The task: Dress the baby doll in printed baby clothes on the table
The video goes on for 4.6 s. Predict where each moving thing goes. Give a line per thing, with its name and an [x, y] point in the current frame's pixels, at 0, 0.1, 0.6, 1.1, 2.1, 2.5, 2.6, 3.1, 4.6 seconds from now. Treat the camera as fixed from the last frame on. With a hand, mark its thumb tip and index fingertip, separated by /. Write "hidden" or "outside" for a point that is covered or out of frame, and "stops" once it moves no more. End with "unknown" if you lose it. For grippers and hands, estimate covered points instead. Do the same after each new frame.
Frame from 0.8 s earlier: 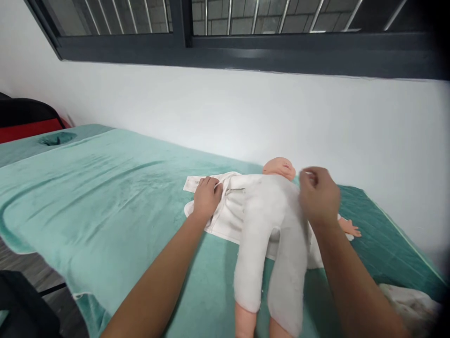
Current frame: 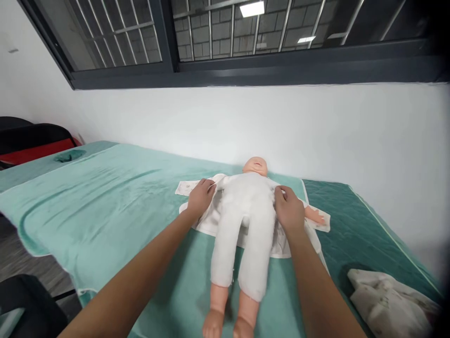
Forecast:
baby doll: [247, 207] [245, 204] [239, 207] [236, 206] [240, 200] [241, 212] [240, 214] [240, 210] [241, 204]
printed baby shirt: [211, 208] [210, 207] [220, 188] [218, 191] [221, 193] [224, 190] [227, 191] [226, 195] [226, 187]
left hand: [215, 184]/[216, 185] [218, 179]/[219, 182] [229, 191]/[235, 191] [211, 212]/[207, 200] [232, 175]/[230, 175] [261, 195]/[262, 188] [274, 205]/[278, 202] [204, 221]/[206, 209] [286, 199]/[287, 194]
right hand: [278, 188]/[276, 188] [274, 188]/[272, 188] [259, 191]/[258, 187] [260, 191]/[258, 187] [261, 189]/[258, 186] [261, 189]/[258, 187] [260, 194]/[259, 185] [260, 188]/[258, 187] [304, 198]/[311, 208]

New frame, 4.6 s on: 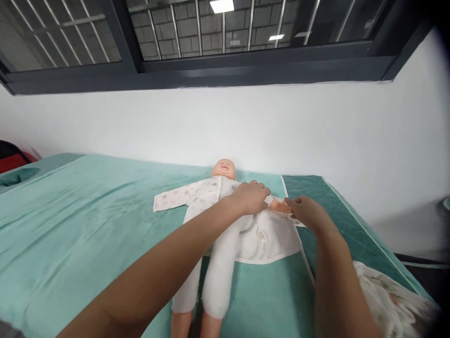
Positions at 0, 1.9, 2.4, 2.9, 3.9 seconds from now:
baby doll: [224, 214] [220, 216] [212, 225] stops
printed baby shirt: [210, 195] [248, 206] [214, 208] [216, 201] [215, 209]
left hand: [268, 203]/[268, 198] [244, 195]/[244, 192] [229, 180]/[234, 177] [207, 173]/[210, 171] unknown
right hand: [285, 198]/[292, 207] [252, 180]/[250, 187] [223, 204]/[217, 196] [213, 216]/[204, 211] [240, 250]/[241, 236]

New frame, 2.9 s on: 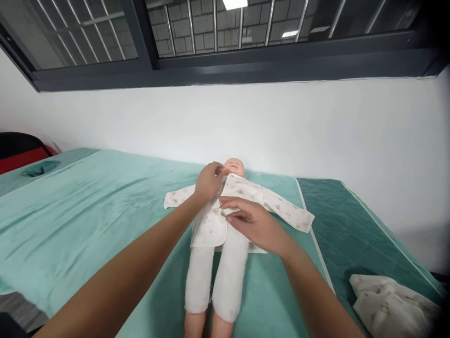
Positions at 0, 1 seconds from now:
right hand: [230, 218]/[220, 211] [254, 254]/[255, 239]

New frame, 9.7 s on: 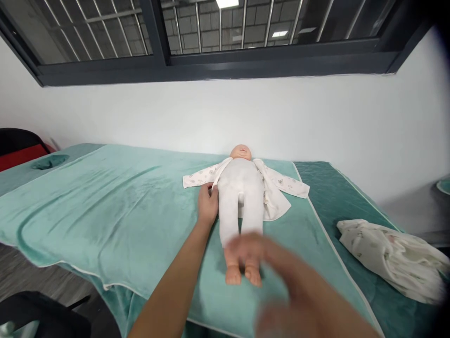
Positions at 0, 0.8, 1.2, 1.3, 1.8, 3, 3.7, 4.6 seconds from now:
baby doll: [240, 190] [244, 183] [248, 177] stops
printed baby shirt: [267, 190] [268, 168] [268, 168] [268, 168] [272, 179] [274, 184] stops
left hand: [216, 186]/[217, 185] [229, 182]/[226, 174] [233, 177]/[231, 169] [231, 178]/[230, 172] [206, 179]/[206, 174] [209, 183]/[199, 175] [206, 184]/[203, 177] [219, 191]/[222, 193]
right hand: [263, 250]/[251, 219] [260, 180]/[261, 174] [265, 176]/[265, 171] [266, 177]/[265, 174] [288, 182]/[287, 182] [297, 189]/[307, 186] [288, 202]/[286, 194] [282, 213]/[277, 213]

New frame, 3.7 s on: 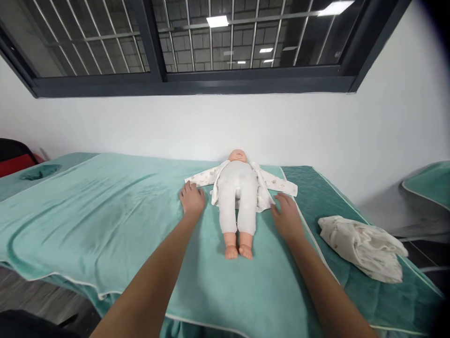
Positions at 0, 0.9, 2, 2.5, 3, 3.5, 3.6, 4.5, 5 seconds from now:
printed baby pants: [362, 246] [362, 246] [323, 237] [240, 212] [234, 198] [241, 212] [245, 222] [242, 234] [244, 249]
left hand: [201, 190]/[198, 184] [213, 197]/[215, 198] [236, 202]/[237, 208] [229, 185]/[229, 188] [215, 168]/[226, 163] [260, 165]/[259, 124] [266, 159]/[264, 121] [247, 178]/[236, 175] [271, 246]/[272, 220]
right hand: [274, 204]/[273, 197] [269, 213]/[265, 214] [317, 217]/[315, 218] [283, 185]/[281, 175] [234, 207]/[229, 194] [271, 156]/[262, 131] [283, 155]/[271, 113] [324, 135]/[317, 156] [291, 153]/[264, 167]

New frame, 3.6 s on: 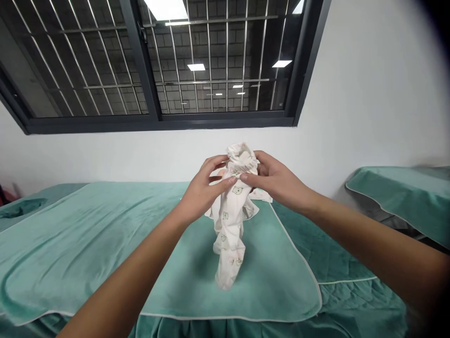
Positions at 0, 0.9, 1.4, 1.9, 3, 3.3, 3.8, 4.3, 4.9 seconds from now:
printed baby pants: [233, 211] [233, 220] [234, 231] [235, 237] [236, 223] [231, 241] [232, 260] [234, 253] [235, 232]
left hand: [236, 177]/[235, 161] [230, 184]/[226, 185] [243, 211]/[247, 208] [238, 196]/[244, 197] [229, 204]/[235, 196] [233, 216]/[235, 214] [242, 238]/[242, 239] [243, 234]/[245, 228] [238, 217]/[238, 212]
right hand: [241, 175]/[238, 157] [254, 167]/[258, 174] [248, 173]/[240, 180] [239, 210]/[232, 211] [245, 192]/[235, 189] [243, 218]/[237, 215] [247, 241]/[243, 233] [253, 229]/[249, 223] [251, 213]/[249, 209]

